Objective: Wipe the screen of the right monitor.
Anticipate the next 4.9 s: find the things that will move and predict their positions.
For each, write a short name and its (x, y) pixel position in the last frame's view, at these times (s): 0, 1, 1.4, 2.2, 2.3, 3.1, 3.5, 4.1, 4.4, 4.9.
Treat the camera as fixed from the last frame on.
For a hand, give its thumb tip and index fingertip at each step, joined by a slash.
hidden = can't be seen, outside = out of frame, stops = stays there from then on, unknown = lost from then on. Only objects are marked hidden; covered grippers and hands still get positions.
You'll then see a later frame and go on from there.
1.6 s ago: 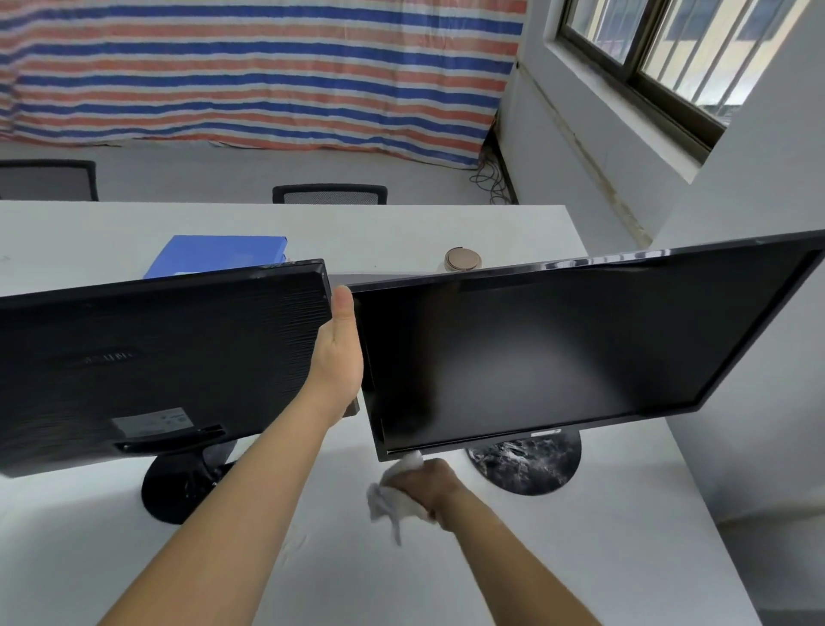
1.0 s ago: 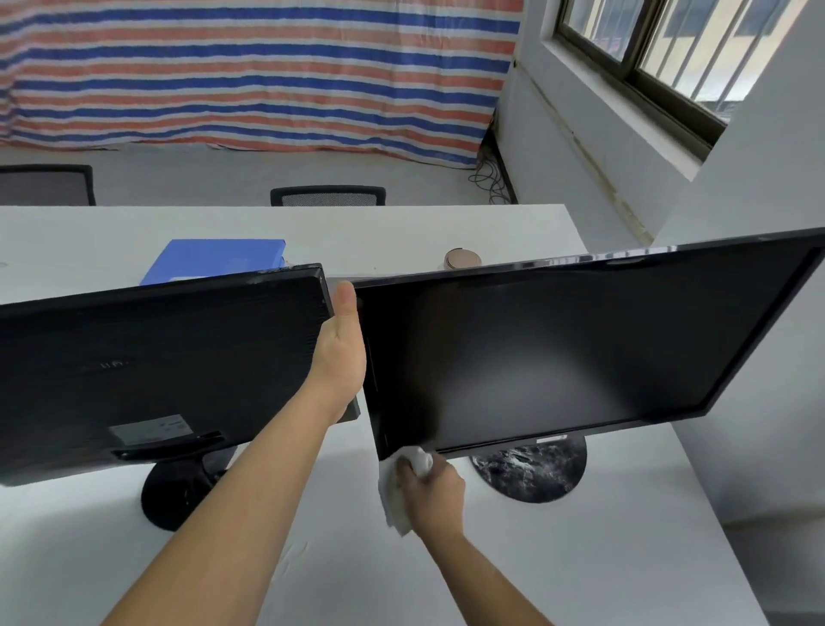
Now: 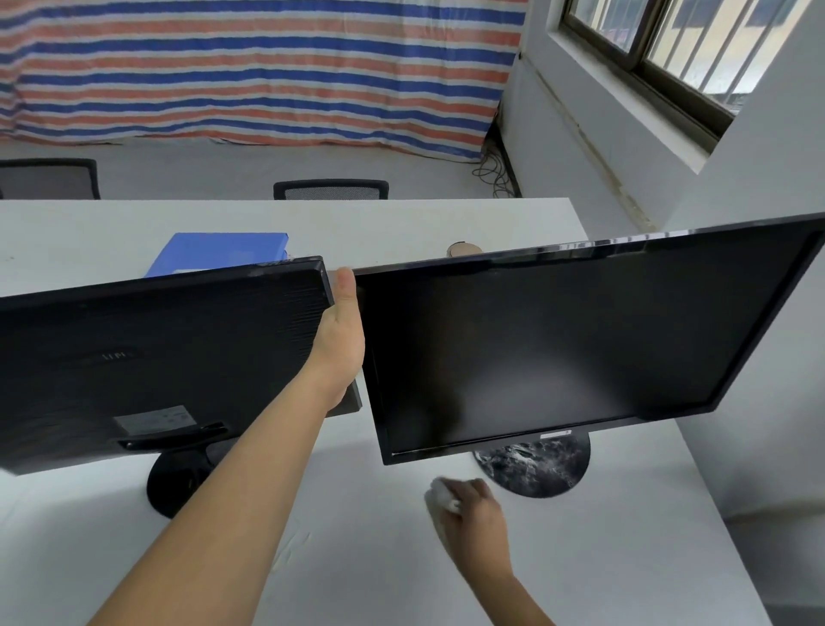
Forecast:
white cleaning cloth: (443, 497) (452, 474) (365, 528) (551, 568) (575, 578) (610, 595) (598, 568) (565, 554) (591, 529) (583, 488)
black monitor with dusty round base: (572, 346) (566, 347) (559, 351) (544, 349) (533, 337) (533, 337) (533, 337) (533, 337) (559, 338) (547, 325)
left hand: (347, 261)/(355, 306) (352, 267)/(360, 313) (348, 272)/(365, 315) (408, 448)/(385, 428) (431, 478)/(407, 455) (546, 585)/(532, 570) (505, 562)/(497, 539) (512, 495)/(509, 473) (615, 292)/(600, 256) (595, 219)/(539, 270)
right hand: (447, 505)/(436, 501) (482, 469)/(476, 475) (391, 506)/(377, 509) (549, 557)/(554, 526) (577, 566)/(572, 535) (648, 590)/(648, 604) (615, 620)/(608, 607) (562, 608)/(582, 587) (605, 529)/(603, 527) (584, 444)/(564, 441)

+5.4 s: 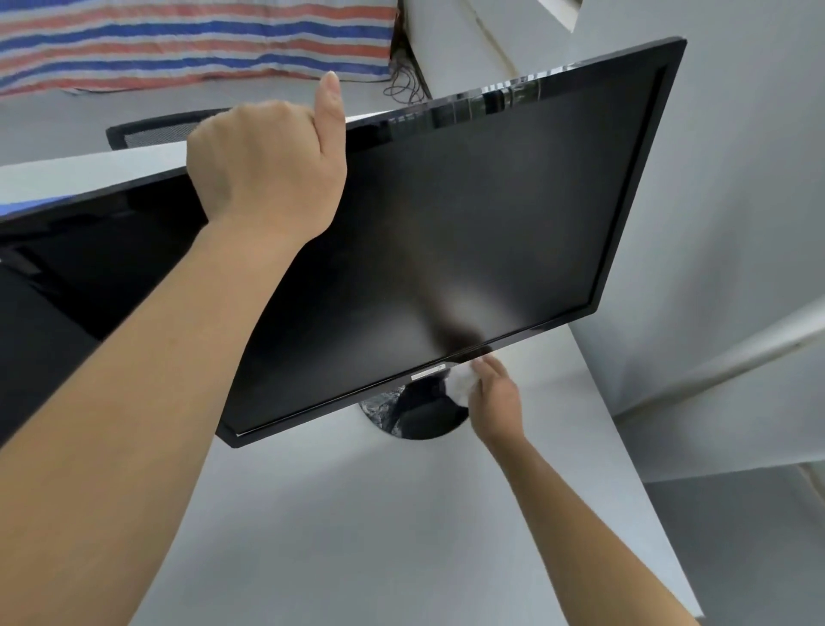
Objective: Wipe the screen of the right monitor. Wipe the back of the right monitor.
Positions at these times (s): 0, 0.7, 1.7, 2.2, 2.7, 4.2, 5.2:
white cleaning cloth: (460, 383) (448, 384) (442, 379) (445, 387) (473, 380) (682, 367) outside
black monitor with dusty round base: (380, 252) (383, 250) (384, 241) (387, 245) (384, 248) (405, 303) (472, 450)
left hand: (335, 73)/(298, 171) (332, 72)/(298, 171) (329, 72)/(300, 168) (326, 71)/(296, 168) (323, 73)/(297, 166) (341, 117)/(356, 125) (585, 300)/(518, 372)
right hand: (482, 381)/(467, 370) (441, 392)/(450, 389) (454, 397)/(450, 393) (456, 401)/(439, 394) (489, 394)/(477, 381) (723, 293)/(725, 255) outside

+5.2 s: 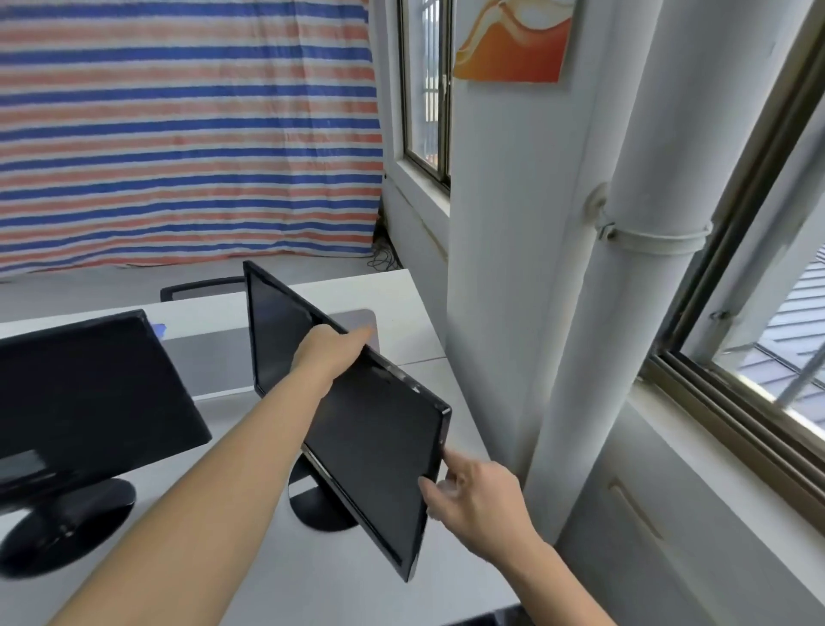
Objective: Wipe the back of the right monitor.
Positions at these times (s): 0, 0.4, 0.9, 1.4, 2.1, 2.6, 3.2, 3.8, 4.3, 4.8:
white cleaning cloth: (449, 488) (443, 448) (437, 401) (329, 419) (360, 454) (361, 417) (355, 385) (319, 291) (339, 285) (297, 305)
black monitor with dusty round base: (355, 419) (320, 434) (323, 433) (311, 418) (309, 419) (285, 416) (268, 377) (245, 374) (280, 367) (282, 364)
left hand: (369, 324)/(348, 349) (301, 356)/(289, 374) (289, 336)/(278, 357) (285, 330)/(272, 348) (287, 325)/(276, 342) (292, 316)/(280, 333) (290, 307)/(275, 317) (126, 318)/(127, 355) (111, 348)/(128, 349) (124, 348)/(118, 334)
right hand: (429, 477)/(443, 481) (382, 517)/(376, 470) (443, 353)/(428, 372) (299, 434)/(319, 428) (330, 479)/(341, 464) (388, 389)/(388, 396) (353, 391)/(351, 374) (311, 292)/(306, 301) (333, 279)/(349, 270) (300, 306)/(303, 284)

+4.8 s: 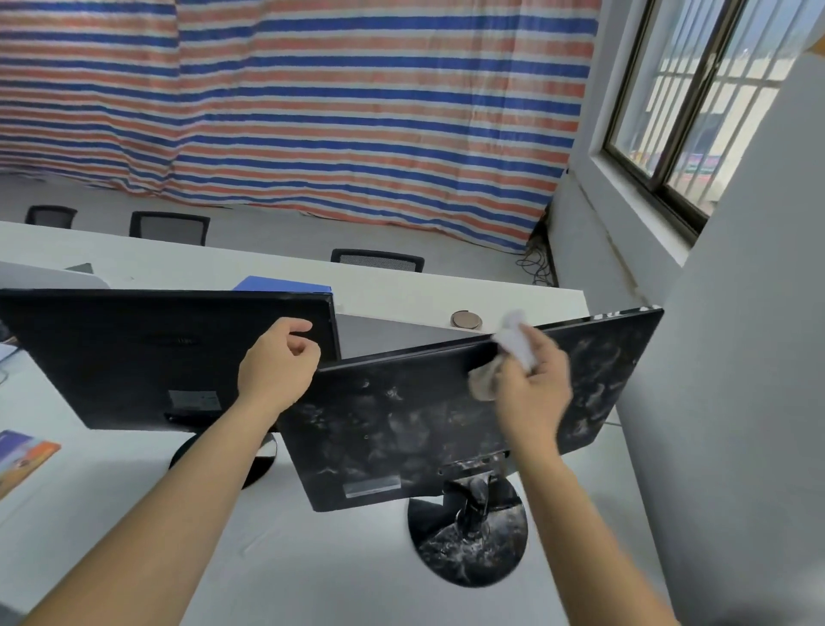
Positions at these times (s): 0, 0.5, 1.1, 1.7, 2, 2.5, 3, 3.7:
white cleaning cloth: (505, 350) (327, 398) (285, 417) (280, 361) (384, 349) (320, 394) (300, 451) (339, 406)
black monitor with dusty round base: (462, 410) (438, 398) (425, 404) (424, 405) (421, 404) (416, 406) (417, 403) (411, 408)
left hand: (313, 343)/(310, 324) (291, 288)/(323, 301) (256, 305)/(314, 325) (210, 319)/(274, 360) (245, 333)/(274, 359) (250, 332)/(279, 354) (236, 323)/(278, 354) (286, 358)/(282, 363)
right hand: (508, 353)/(521, 326) (335, 410)/(324, 388) (294, 432)/(279, 405) (282, 368)/(282, 338) (387, 360)/(391, 334) (324, 416)/(319, 385) (309, 464)/(292, 439) (338, 420)/(340, 391)

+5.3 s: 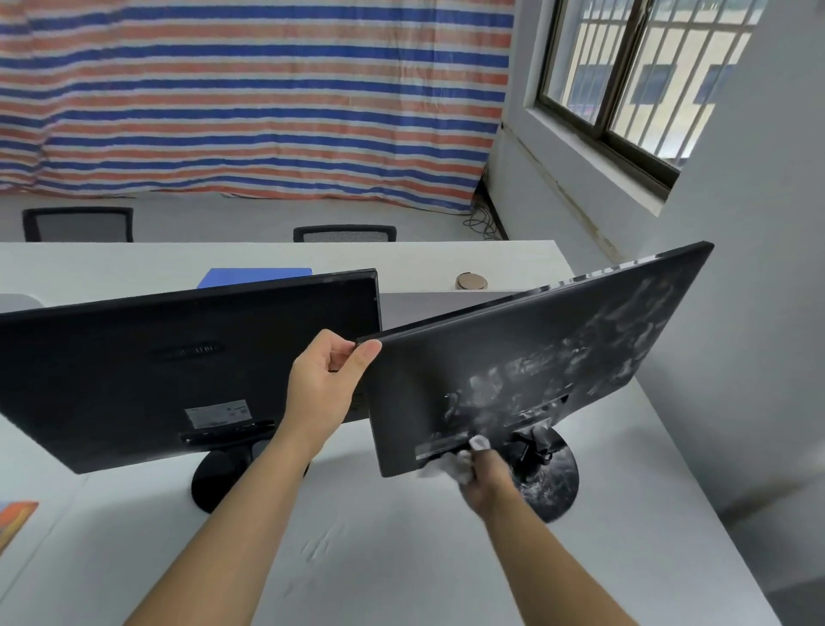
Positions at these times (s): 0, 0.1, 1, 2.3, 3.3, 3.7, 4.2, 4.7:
white cleaning cloth: (456, 462) (501, 451) (397, 464) (489, 436) (473, 371) (440, 448) (467, 407) (458, 429)
right hand: (469, 452)/(473, 446) (510, 451)/(517, 432) (391, 462)/(385, 462) (473, 457)/(481, 431) (461, 361)/(470, 367) (455, 432)/(463, 436) (459, 398)/(464, 400) (461, 408)/(466, 439)

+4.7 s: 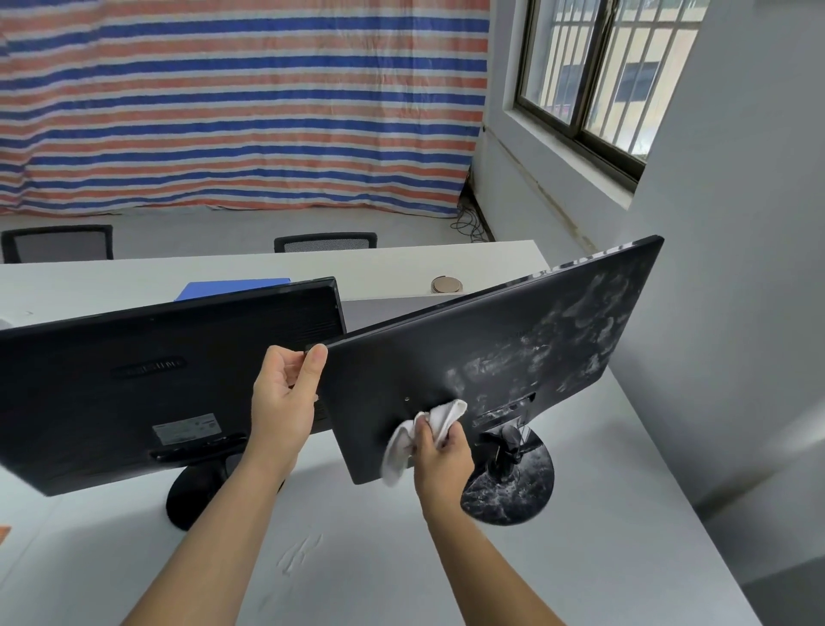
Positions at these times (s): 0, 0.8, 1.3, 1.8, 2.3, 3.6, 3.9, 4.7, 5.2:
white cleaning cloth: (420, 434) (428, 374) (468, 328) (396, 368) (472, 310) (558, 325) (537, 294) (608, 329) (559, 277)
black monitor with dusty round base: (489, 360) (486, 358) (488, 355) (482, 355) (481, 352) (497, 343) (490, 339) stops
left hand: (318, 346)/(313, 366) (316, 341)/(312, 359) (319, 330)/(315, 350) (316, 330)/(313, 349) (321, 332)/(312, 323) (407, 309)/(415, 291) (411, 308)/(417, 290) (403, 298)/(407, 286) (404, 296)/(408, 286)
right hand: (423, 412)/(428, 443) (415, 379)/(439, 354) (440, 353)/(474, 323) (384, 392)/(390, 368) (446, 329)/(464, 318) (534, 348)/(544, 337) (522, 316)/(539, 295) (572, 344)/(595, 341) (560, 299)/(583, 257)

